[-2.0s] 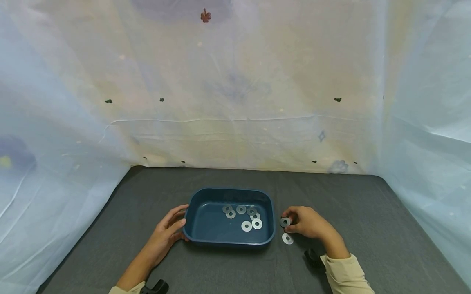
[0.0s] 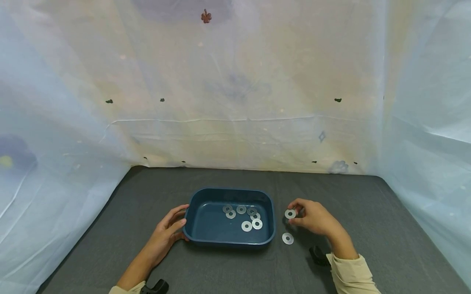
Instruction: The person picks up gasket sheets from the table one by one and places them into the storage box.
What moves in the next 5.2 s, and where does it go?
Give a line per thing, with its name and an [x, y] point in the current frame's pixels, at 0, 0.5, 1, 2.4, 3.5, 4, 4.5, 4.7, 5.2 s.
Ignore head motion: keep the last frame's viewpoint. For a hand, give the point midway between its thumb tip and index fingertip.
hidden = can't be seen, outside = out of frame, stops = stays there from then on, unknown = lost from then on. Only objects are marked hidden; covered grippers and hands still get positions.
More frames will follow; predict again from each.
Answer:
silver metal washer: [290, 214] [292, 211] [293, 207] [277, 206] [249, 213] stops
right hand: [286, 218] [287, 214] [289, 210] [272, 209] [269, 209] [278, 219] [283, 240] stops

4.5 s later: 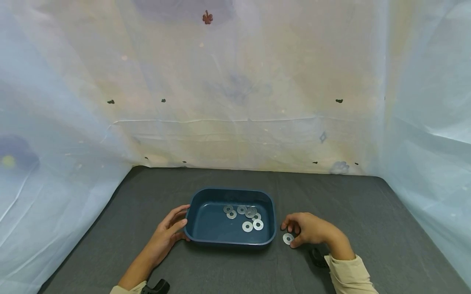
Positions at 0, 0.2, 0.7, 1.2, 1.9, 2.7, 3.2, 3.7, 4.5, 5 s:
silver metal washer: [288, 238] [288, 237] [289, 234] [290, 233] [290, 233] [290, 229] [291, 226] [293, 223] [295, 207] [281, 204]
right hand: [284, 241] [285, 241] [285, 238] [285, 238] [286, 238] [286, 232] [287, 230] [288, 227] [289, 210] [275, 207]

